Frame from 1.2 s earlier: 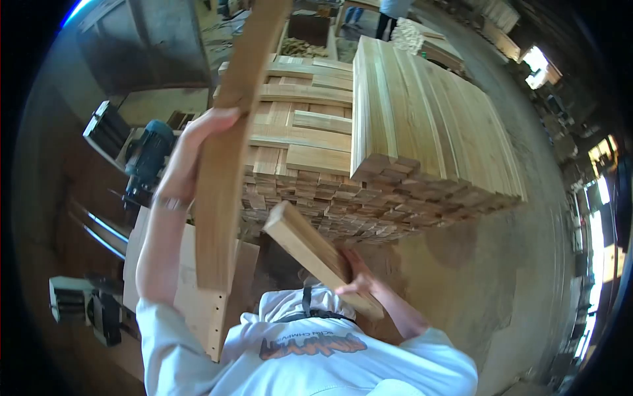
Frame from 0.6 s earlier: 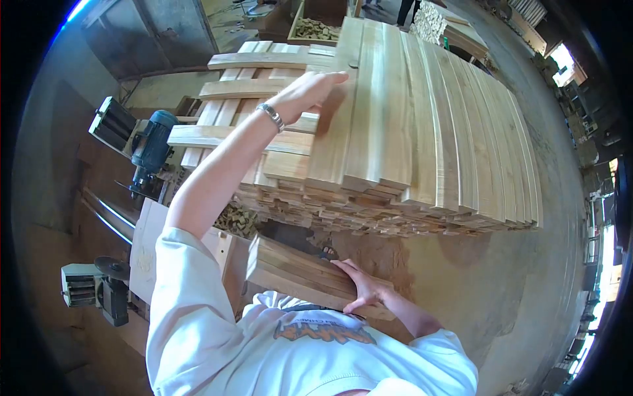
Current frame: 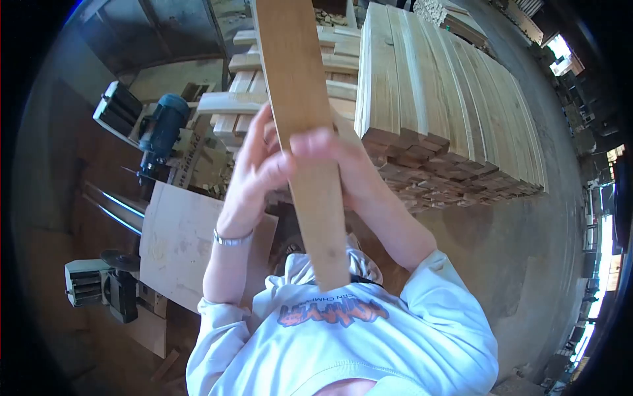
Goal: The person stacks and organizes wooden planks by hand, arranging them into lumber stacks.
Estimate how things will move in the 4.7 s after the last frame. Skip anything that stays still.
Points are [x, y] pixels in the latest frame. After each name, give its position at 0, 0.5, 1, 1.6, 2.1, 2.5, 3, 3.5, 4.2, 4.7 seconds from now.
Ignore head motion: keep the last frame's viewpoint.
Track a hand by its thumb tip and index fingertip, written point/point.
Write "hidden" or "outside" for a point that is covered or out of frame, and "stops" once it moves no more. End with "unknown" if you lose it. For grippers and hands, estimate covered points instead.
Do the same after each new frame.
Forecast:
bundle of tan wooden planks: [302, 124] [332, 67] [348, 92] hidden hidden hidden hidden hidden hidden hidden
bundle of pale wooden planks: hidden hidden hidden [333, 356] [333, 356] [339, 349] [335, 353] outside [200, 332] [197, 248]
bundle of pale wooden planks: hidden hidden hidden [317, 353] [317, 353] [321, 348] [315, 349] [282, 385] [216, 261] [209, 276]
left hand: [291, 158]/[280, 105] [329, 28]/[336, 43] [343, 72]/[331, 68] [333, 238]/[296, 233] [343, 355]/[346, 353] [345, 353]/[347, 347] [338, 360]/[340, 356] [377, 388]/[377, 392] [236, 361]/[197, 365] [203, 249]/[177, 229]
right hand: [296, 145]/[283, 109] [455, 86]/[455, 46] [365, 20]/[359, 3] [271, 65]/[247, 39] [302, 373]/[297, 366] [321, 359]/[320, 351] [315, 353]/[314, 348] [304, 393]/[280, 379] [228, 271]/[196, 266] [224, 258]/[214, 246]

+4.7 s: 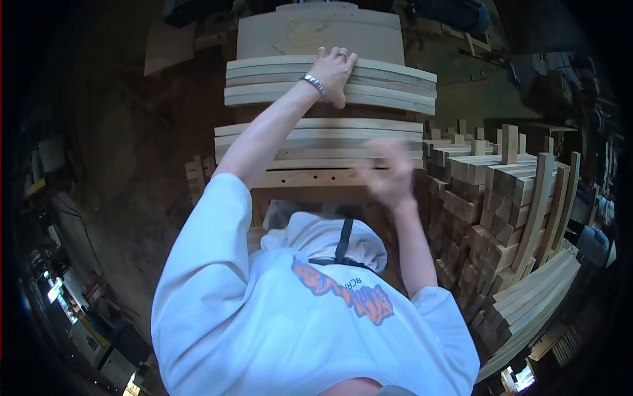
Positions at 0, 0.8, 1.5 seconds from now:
bundle of pale wooden planks: [330, 83] [316, 101] [314, 101]
bundle of pale wooden planks: [319, 143] [315, 149] [310, 154]
left hand: [337, 99]/[353, 53] [219, 93]/[225, 95] [302, 111]/[293, 90]
right hand: [358, 165]/[370, 145] [419, 87]/[406, 91] [312, 160]/[329, 133]

